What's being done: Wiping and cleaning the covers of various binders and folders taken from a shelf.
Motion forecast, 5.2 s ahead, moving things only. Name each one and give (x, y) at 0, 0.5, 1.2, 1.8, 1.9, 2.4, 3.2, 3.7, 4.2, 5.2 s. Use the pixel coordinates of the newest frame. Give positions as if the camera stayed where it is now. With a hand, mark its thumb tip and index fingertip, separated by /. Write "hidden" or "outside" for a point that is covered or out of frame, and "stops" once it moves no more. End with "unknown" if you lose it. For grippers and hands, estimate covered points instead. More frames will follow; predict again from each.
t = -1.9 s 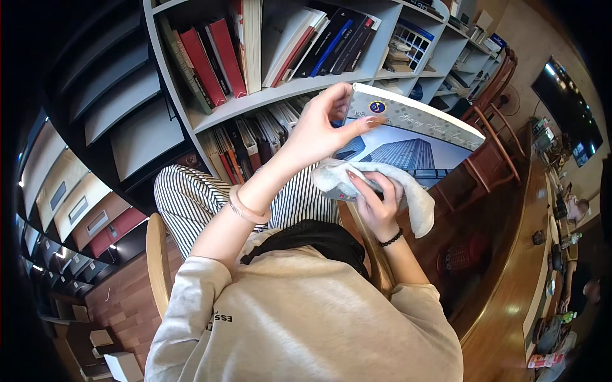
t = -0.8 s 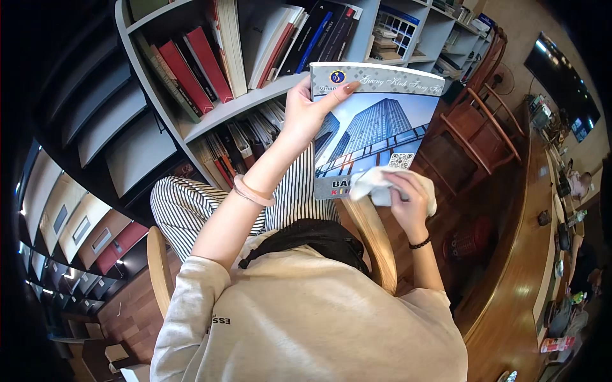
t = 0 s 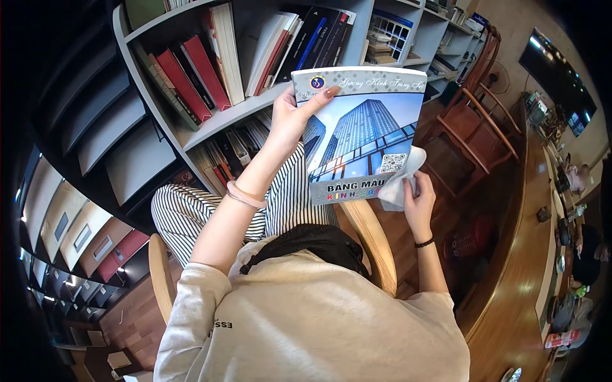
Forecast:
gray sample book with blue skyscraper cover: (359, 137) (363, 135) (369, 135) (369, 135) (367, 135) (368, 146) (371, 163) (361, 164) (277, 145) (324, 153)
white cleaning cloth: (400, 181) (405, 193) (409, 174) (425, 149) (414, 166) (395, 151) (316, 122) (352, 119) (403, 117) (321, 89)
left hand: (331, 92)/(327, 86) (332, 92)/(326, 82) (339, 94)/(334, 82) (346, 97)/(341, 86) (347, 97)/(341, 85) (323, 99)/(340, 92) (416, 94)/(393, 112) (363, 88)/(356, 110) (262, 61)/(271, 90) (286, 61)/(304, 79)
right hand: (410, 181)/(413, 170) (402, 186)/(402, 178) (415, 166)/(416, 150) (437, 140)/(437, 124) (422, 156)/(423, 141) (398, 137)/(390, 128) (349, 121)/(341, 118) (379, 130)/(372, 126) (429, 99)/(418, 91) (322, 100)/(335, 65)

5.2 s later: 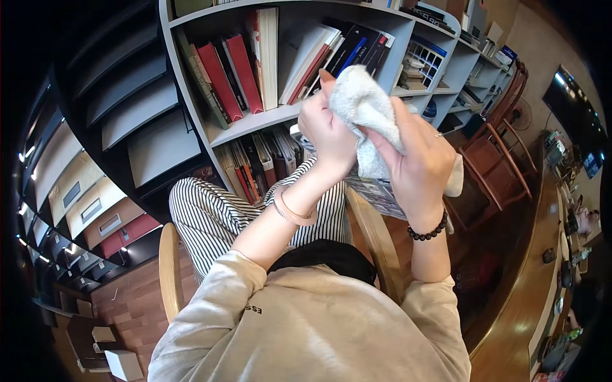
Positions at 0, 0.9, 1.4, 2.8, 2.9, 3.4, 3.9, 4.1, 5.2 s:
gray sample book with blue skyscraper cover: (363, 180) (379, 183) (356, 187) (342, 211) (359, 198) (348, 206) (357, 198) (360, 197) (363, 201)
white cleaning cloth: (373, 119) (303, 183) (380, 144) (340, 189) (367, 176) (364, 182) (384, 170) (408, 157) (437, 139)
left hand: (342, 84)/(354, 104) (303, 197)/(300, 184) (322, 200)/(313, 193) (323, 219)/(313, 209) (321, 218)/(312, 208) (328, 221)/(318, 211) (320, 218)/(312, 209) (323, 220)/(314, 210) (318, 209)/(314, 200)
right hand: (371, 130)/(390, 99) (300, 187)/(319, 172) (379, 144)/(388, 150) (359, 175)/(361, 181) (391, 162)/(390, 168) (385, 171)/(387, 176) (400, 157)/(397, 164) (429, 146)/(423, 157) (458, 138)/(439, 152)

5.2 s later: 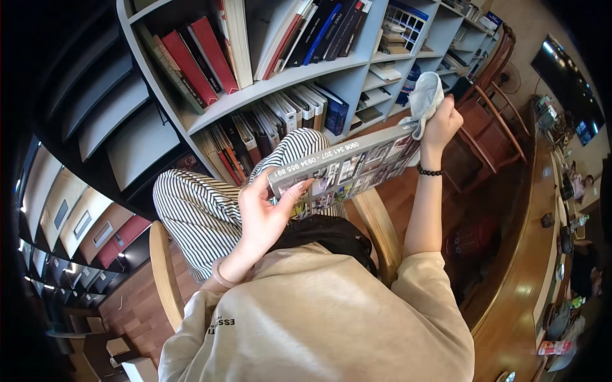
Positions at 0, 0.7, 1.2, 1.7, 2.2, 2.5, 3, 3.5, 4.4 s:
gray sample book with blue skyscraper cover: (349, 170) (347, 169) (348, 168) (349, 169) (338, 159) (330, 168) (339, 180) stops
white cleaning cloth: (425, 99) (426, 111) (406, 158) (425, 124) (403, 145) (392, 154) (442, 143) (389, 150) (371, 140)
left hand: (301, 184)/(295, 175) (294, 186)/(289, 175) (295, 184)/(290, 173) (293, 196)/(287, 185) (285, 166)/(279, 155) (289, 163)/(287, 154) (298, 175)/(300, 167) (304, 173)/(306, 167) (305, 176)/(306, 169)
right hand: (447, 97)/(428, 112) (437, 111)/(420, 108) (422, 138)/(406, 141) (434, 122)/(417, 116) (417, 132)/(401, 138) (405, 138)/(399, 157) (466, 116)/(457, 121) (408, 133)/(412, 122) (372, 154)/(373, 140)

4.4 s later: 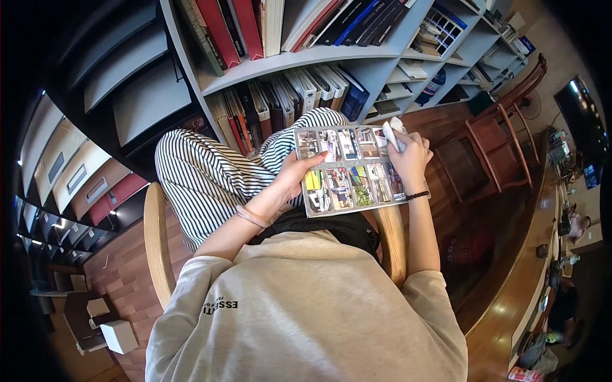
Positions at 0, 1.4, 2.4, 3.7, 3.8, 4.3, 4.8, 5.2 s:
white cleaning cloth: (394, 134) (357, 137) (309, 150) (316, 201) (330, 178) (348, 181) (372, 170) (405, 159)
left hand: (322, 157)/(323, 150) (321, 162)/(322, 154) (279, 136)/(317, 142) (293, 138)/(321, 147) (302, 142)/(320, 149) (315, 156)/(318, 154) stops
right hand: (393, 147)/(396, 134) (361, 152)/(358, 138) (324, 167)/(313, 157) (335, 215)/(320, 205) (343, 204)/(330, 193) (357, 203)/(349, 189) (383, 188)/(380, 173) (404, 178)/(402, 165)

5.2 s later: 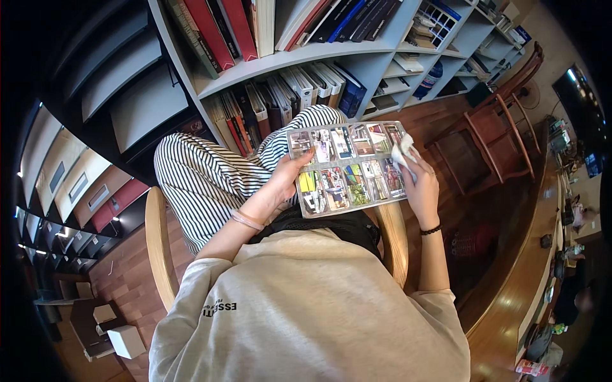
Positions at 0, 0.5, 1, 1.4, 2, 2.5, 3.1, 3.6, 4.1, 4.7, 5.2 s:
gray sample book with blue skyscraper cover: (355, 165) (358, 165) (353, 165) (355, 165) (357, 165) (350, 160) (345, 34) outside outside (273, 16) outside
white cleaning cloth: (404, 152) (345, 163) (365, 142) (379, 125) (319, 159) (350, 173) (391, 87) (335, 26) outside (295, 17) (300, 40)
left hand: (311, 151)/(316, 149) (313, 152)/(317, 150) (311, 151)/(316, 149) (312, 151)/(317, 150) (310, 152)/(316, 152) (310, 135)/(316, 134) (366, 41)/(347, 38) outside outside (161, 7)/outside (115, 22)/outside
right hand: (403, 171)/(400, 158) (360, 181)/(353, 168) (375, 159)/(370, 146) (380, 142)/(376, 130) (335, 176)/(325, 161) (346, 213)/(349, 174) (362, 112)/(380, 88) (315, 35)/(337, 19) (281, 1)/outside (296, 20)/(295, 18) (312, 25)/(319, 32)

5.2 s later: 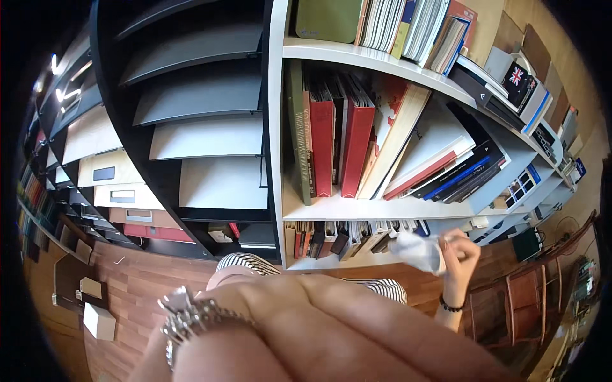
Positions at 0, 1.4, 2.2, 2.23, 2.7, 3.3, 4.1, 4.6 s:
white cleaning cloth: (419, 252) (450, 373) (437, 163) (438, 163) (429, 146) (419, 140) (420, 173) (419, 218)
white binder with black lettering: (430, 141) (430, 141) (430, 141) (430, 141) (430, 141) (434, 127) (432, 146) (442, 164)
right hand: (438, 243)/(439, 250) outside/(482, 378) (438, 150)/(462, 135) (438, 150)/(462, 136) (432, 134)/(452, 124) (419, 126)/(434, 113) (430, 149)/(439, 155) (431, 203)/(442, 204)

